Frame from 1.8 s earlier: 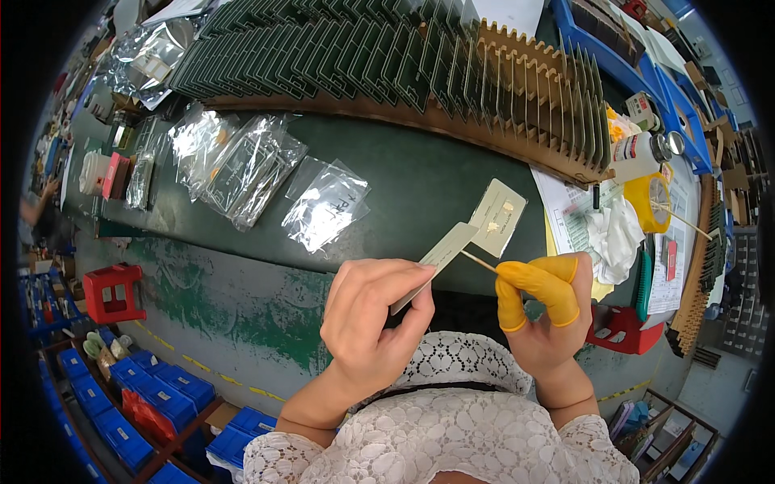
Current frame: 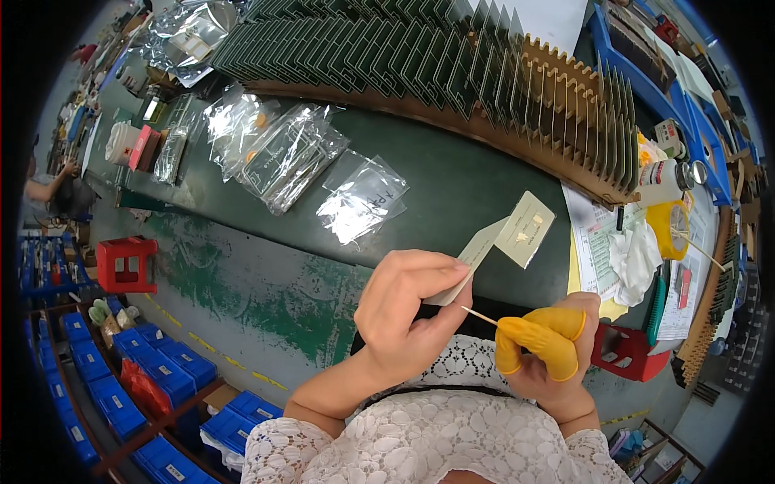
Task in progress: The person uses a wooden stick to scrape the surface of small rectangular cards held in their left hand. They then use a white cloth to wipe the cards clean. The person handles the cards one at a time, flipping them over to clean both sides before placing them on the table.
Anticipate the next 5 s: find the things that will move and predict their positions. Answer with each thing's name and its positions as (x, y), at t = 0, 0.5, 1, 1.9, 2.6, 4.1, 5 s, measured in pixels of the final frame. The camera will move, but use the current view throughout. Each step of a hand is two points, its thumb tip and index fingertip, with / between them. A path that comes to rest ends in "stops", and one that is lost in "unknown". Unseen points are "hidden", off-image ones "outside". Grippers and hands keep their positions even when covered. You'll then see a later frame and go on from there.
beige and green rectangular card: (465, 265) hidden hidden (460, 265) (459, 265) hidden (440, 261)
thin wooden stick: (483, 317) (471, 318) (470, 316) (471, 315) hidden (466, 317) (487, 304)
right hand: (491, 340)/(501, 325) (483, 342)/(494, 327) (482, 347)/(493, 326) (481, 328)/(497, 309) unknown

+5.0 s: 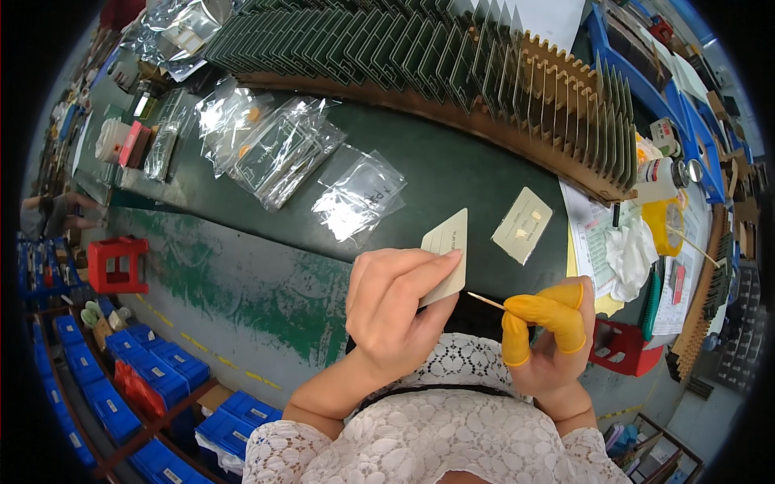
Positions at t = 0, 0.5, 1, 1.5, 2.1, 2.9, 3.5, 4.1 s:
thin wooden stick: (489, 301) (486, 301) (484, 298) (482, 300) (484, 302) (531, 244) (534, 244) (491, 292)
right hand: (497, 319)/(511, 302) (496, 315)/(510, 301) (494, 311)/(509, 295) (493, 312)/(508, 296) (495, 313)/(508, 296) (542, 263)/(551, 252) (544, 262)/(553, 251) (502, 307)/(518, 290)

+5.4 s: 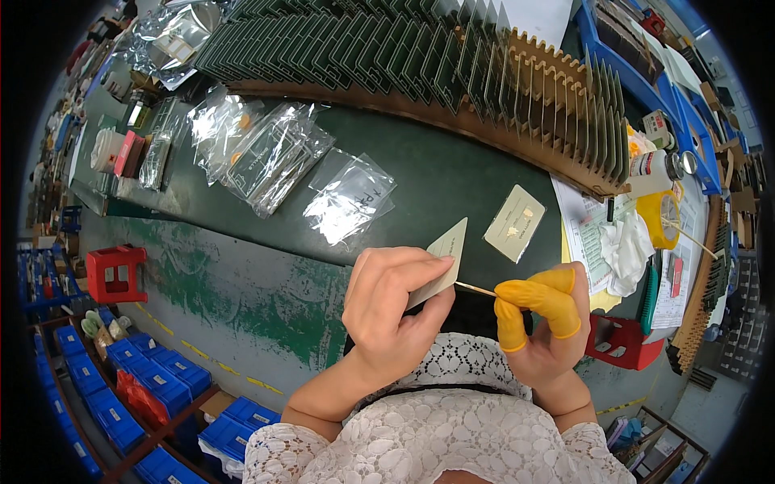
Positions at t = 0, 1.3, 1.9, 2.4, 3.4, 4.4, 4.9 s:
thin wooden stick: (478, 289) (526, 243) (523, 240) (484, 311) hidden (477, 293) (470, 290)
right hand: (489, 304)/(505, 287) (536, 261)/(545, 252) (536, 259)/(545, 249) (494, 318)/(508, 301) unknown

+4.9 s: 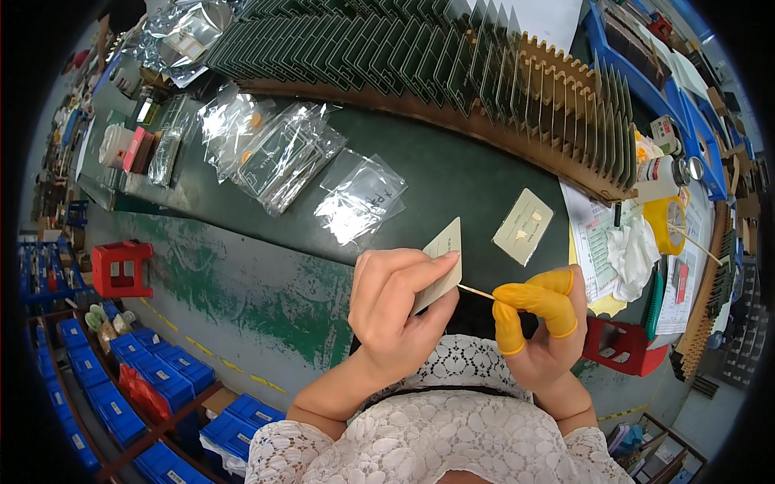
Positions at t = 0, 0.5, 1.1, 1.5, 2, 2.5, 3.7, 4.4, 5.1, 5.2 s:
beige and green rectangular card: (438, 266) (439, 266) (440, 266) (407, 252) (424, 258) (444, 267) (446, 269) (447, 269) (439, 245) (441, 244)
thin wooden stick: (478, 292) (476, 294) (478, 293) (540, 242) (529, 244) (510, 285) (498, 275) (493, 278) (533, 267) (538, 263)
right hand: (491, 308)/(505, 291) (489, 309)/(503, 290) (492, 308)/(507, 292) (547, 262)/(558, 253) (540, 263)/(549, 254) (522, 298)/(538, 283) (509, 294)/(525, 276) (504, 296)/(520, 279) (533, 282)/(547, 269) (541, 279)/(555, 265)

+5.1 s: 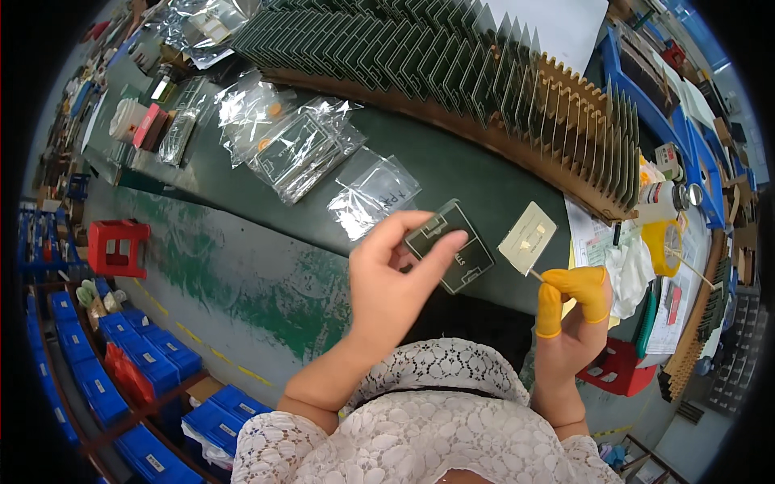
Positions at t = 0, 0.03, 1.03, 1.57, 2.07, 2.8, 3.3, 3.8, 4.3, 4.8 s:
beige and green rectangular card: (449, 247) (451, 246) (446, 247) (469, 263) stops
thin wooden stick: (536, 275) (541, 271) (530, 256) (517, 285) (516, 276) (501, 283) (501, 282) (500, 280) (507, 277) (506, 275)
left hand: (456, 244)/(449, 226) (454, 239)/(447, 221) (448, 256)/(436, 248) (456, 271)/(464, 270) (455, 272)/(461, 269) (454, 271)/(462, 267) (458, 277)/(462, 262) stops
right hand: (536, 289)/(550, 277) (543, 286)/(557, 274) (539, 275)/(548, 265) (524, 301)/(544, 286) (522, 294)/(540, 278) (511, 300)/(529, 282) (509, 302)/(527, 283) (509, 298)/(526, 281) (513, 296)/(532, 283) (514, 292)/(530, 277)

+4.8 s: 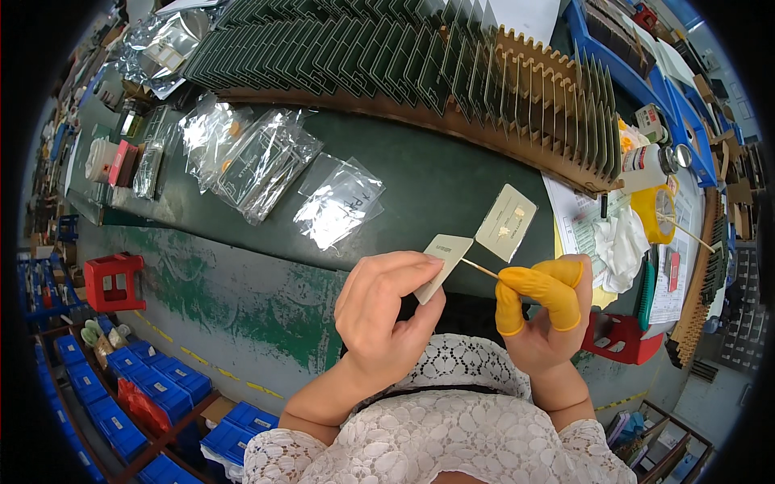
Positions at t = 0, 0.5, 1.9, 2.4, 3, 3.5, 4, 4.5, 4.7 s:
thin wooden stick: (482, 270) (476, 274) (462, 291) (470, 284) (458, 291) (459, 290) (456, 301) (456, 296) (460, 288)
right hand: (494, 285)/(507, 270) (487, 291)/(502, 275) (474, 301)/(490, 286) (479, 300)/(495, 285) (473, 303)/(486, 286) stops

